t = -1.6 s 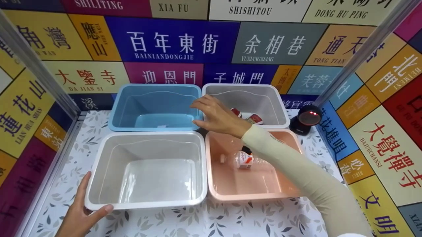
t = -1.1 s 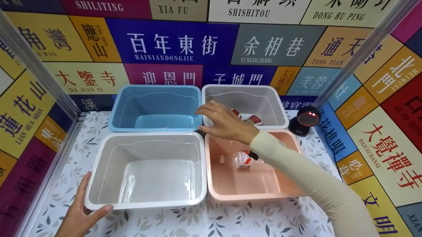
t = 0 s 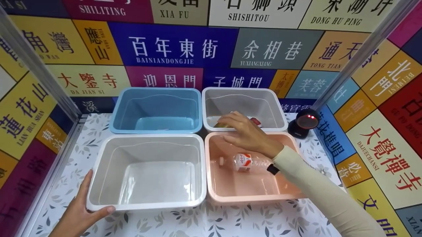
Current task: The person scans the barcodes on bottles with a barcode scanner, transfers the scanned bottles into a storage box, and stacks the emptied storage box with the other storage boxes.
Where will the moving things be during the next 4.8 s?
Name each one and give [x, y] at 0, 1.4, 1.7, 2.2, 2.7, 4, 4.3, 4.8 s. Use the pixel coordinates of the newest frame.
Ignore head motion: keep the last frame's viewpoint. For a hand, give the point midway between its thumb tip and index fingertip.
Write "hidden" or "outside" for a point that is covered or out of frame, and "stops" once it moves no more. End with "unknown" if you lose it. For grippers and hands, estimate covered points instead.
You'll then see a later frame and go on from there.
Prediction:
right hand: [223, 127] [235, 139] [237, 142] [239, 146] [241, 147] [249, 156] stops

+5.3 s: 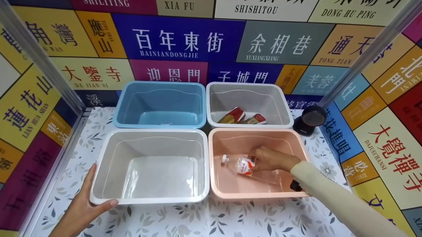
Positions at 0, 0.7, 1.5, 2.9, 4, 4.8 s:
clear plastic water bottle with white cap and red-white label: [251, 167] [247, 164] [249, 160] [261, 144] [270, 136] [282, 131]
right hand: [252, 164] [247, 161] [249, 156] [262, 141] [272, 132] [285, 126]

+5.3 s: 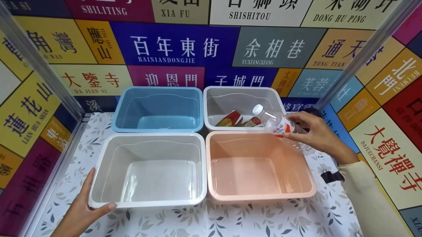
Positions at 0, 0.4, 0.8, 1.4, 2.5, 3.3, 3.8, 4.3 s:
clear plastic water bottle with white cap and red-white label: [283, 128] [289, 126] [295, 124] [304, 127] [314, 130] [316, 134] stops
right hand: [288, 125] [294, 121] [299, 120] [309, 124] [319, 127] [321, 130] stops

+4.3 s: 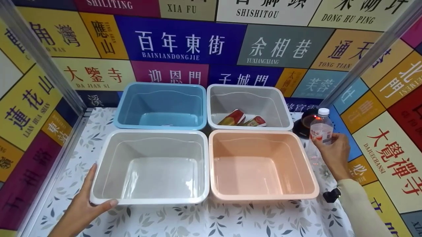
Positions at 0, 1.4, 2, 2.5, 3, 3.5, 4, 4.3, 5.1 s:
clear plastic water bottle with white cap and red-white label: [321, 137] [322, 129] [323, 122] [319, 119] [314, 116] [309, 113] [305, 109] [300, 108] [289, 108]
right hand: [326, 133] [328, 124] [329, 119] [325, 116] [320, 113] [315, 110] [310, 106] [306, 105] [293, 105]

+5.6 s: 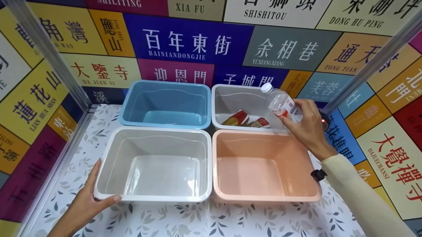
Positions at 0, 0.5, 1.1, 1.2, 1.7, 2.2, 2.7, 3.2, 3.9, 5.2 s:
clear plastic water bottle with white cap and red-white label: [286, 110] [279, 109] [268, 108] [265, 108] [254, 109] [246, 110] [240, 111] [233, 110] [225, 111] [209, 111]
right hand: [290, 106] [283, 106] [272, 104] [269, 105] [257, 106] [248, 107] [243, 108] [236, 107] [227, 107] [211, 108]

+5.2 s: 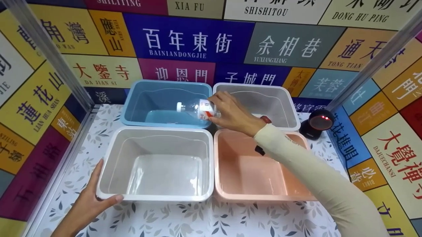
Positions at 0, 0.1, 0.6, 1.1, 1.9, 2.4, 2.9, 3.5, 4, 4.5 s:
clear plastic water bottle with white cap and red-white label: [210, 110] [208, 110] [200, 112] [196, 112] [189, 111] [186, 111] [182, 111] [179, 111] [176, 112] [175, 112]
right hand: [212, 107] [210, 107] [203, 108] [198, 108] [190, 107] [187, 106] [183, 107] [180, 107] stops

